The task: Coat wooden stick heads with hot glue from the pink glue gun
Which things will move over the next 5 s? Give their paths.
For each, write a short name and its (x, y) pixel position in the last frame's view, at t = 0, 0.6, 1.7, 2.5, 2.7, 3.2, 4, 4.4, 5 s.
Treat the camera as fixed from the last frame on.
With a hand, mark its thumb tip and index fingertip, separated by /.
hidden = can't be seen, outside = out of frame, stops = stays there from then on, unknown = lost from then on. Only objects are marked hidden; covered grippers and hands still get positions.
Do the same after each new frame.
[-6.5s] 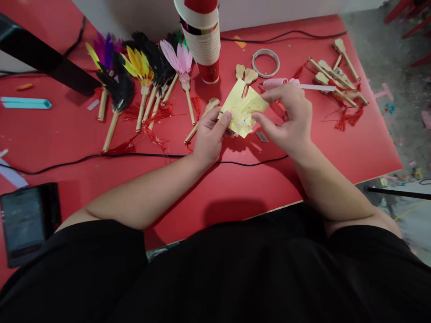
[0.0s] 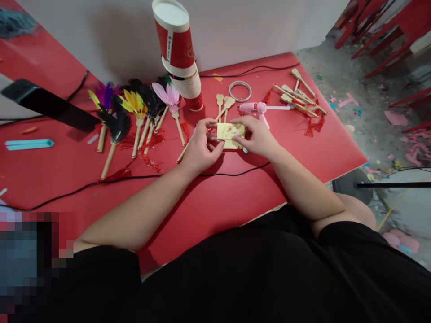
pink hot glue gun: (255, 109) (254, 110) (283, 96) (279, 114) (283, 132) (278, 134) (253, 129) (248, 139) (250, 141)
yellow paper square: (230, 135) (234, 133) (249, 131) (245, 133) (246, 132) (253, 123) stops
thin tape roll: (240, 91) (240, 91) (250, 127) (246, 130) (245, 130) (255, 121) stops
wooden stick with red tassel: (184, 153) (184, 153) (184, 153) (184, 153) (184, 153) (203, 130) (206, 132) (211, 132) (203, 133)
left hand: (223, 146)/(216, 126) (227, 148)/(229, 140) (242, 133)/(245, 134) (239, 132)/(241, 135) (243, 143)/(242, 128) (206, 132)/(199, 129) (218, 140)/(223, 151) (218, 140)/(224, 153) (221, 143)/(224, 150)
right hand: (231, 139)/(226, 124) (259, 127)/(272, 134) (273, 97)/(275, 102) (272, 120)/(276, 124) (272, 140)/(278, 142) (267, 141)/(280, 141) (247, 139)/(247, 147) (232, 150)/(239, 152) (237, 148)/(242, 152)

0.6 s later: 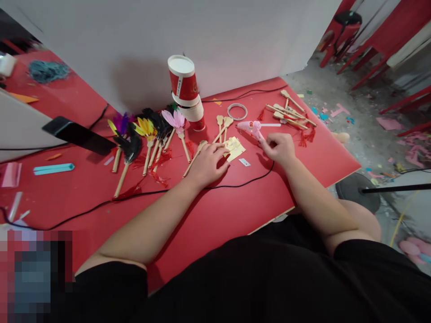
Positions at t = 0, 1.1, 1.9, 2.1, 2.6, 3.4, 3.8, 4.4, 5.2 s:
pink hot glue gun: (251, 127) (276, 113) (273, 129) (278, 144) (274, 146) (250, 143) (247, 153) (249, 154) (249, 157)
yellow paper square: (234, 148) (247, 145) (244, 147) (244, 146) (251, 138) stops
thin tape roll: (237, 111) (248, 142) (244, 144) (243, 144) (252, 136) stops
wooden stick with red tassel: (194, 160) (194, 160) (194, 160) (194, 160) (208, 148) (209, 148) (214, 148) (206, 150) (212, 148)
left hand: (228, 162)/(230, 154) (241, 147)/(244, 148) (238, 146)/(241, 148) (243, 156)/(241, 142) (209, 149)/(203, 146) (220, 155)/(225, 165) (220, 155)/(226, 166) (223, 157)/(226, 163) (222, 157)/(223, 172)
right hand: (256, 141)/(269, 146) (267, 115)/(269, 118) (267, 134)/(271, 137) (269, 152)/(275, 153) (264, 153)/(277, 152) (246, 153)/(247, 159) (233, 163)/(239, 165) (238, 161)/(243, 165) (233, 166)/(242, 166)

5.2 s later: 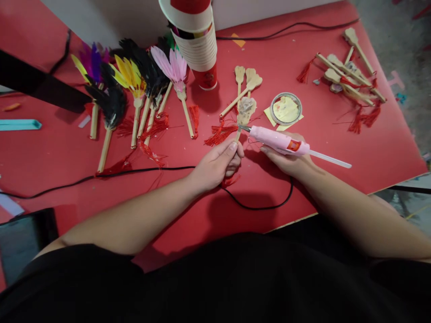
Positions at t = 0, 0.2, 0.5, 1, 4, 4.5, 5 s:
pink hot glue gun: (278, 141) (277, 145) (276, 145) (276, 143) hidden hidden (240, 106)
wooden stick with red tassel: (240, 130) (239, 131) (240, 132) (238, 133) (203, 116) (203, 112) (195, 114)
left hand: (243, 139)/(240, 157) (243, 138)/(238, 157) (243, 139)/(238, 157) (243, 140)/(236, 157) (205, 110)/(213, 124) (204, 106)/(214, 127) (207, 111)/(219, 117)
right hand: (253, 149)/(264, 150) (253, 150)/(267, 154) (257, 146)/(267, 152) (263, 145)/(266, 148) unknown

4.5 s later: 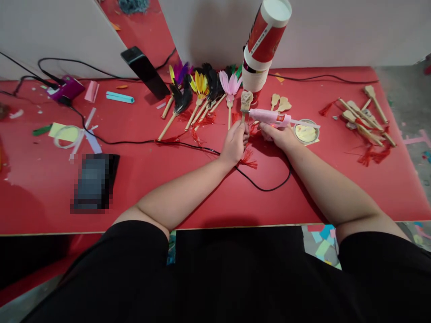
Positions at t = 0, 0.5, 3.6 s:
left hand: (245, 115)/(246, 132) (248, 118)/(252, 125) (250, 126)/(251, 131)

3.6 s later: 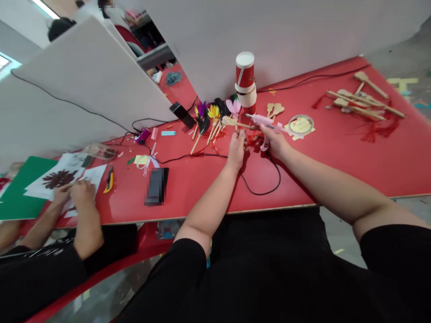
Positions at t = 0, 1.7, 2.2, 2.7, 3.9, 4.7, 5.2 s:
right hand: (258, 121)/(253, 126) (251, 132)/(258, 133) (251, 130)/(257, 132) (251, 129)/(256, 130) (252, 128)/(254, 127) (252, 127)/(255, 126) (254, 129)/(261, 130)

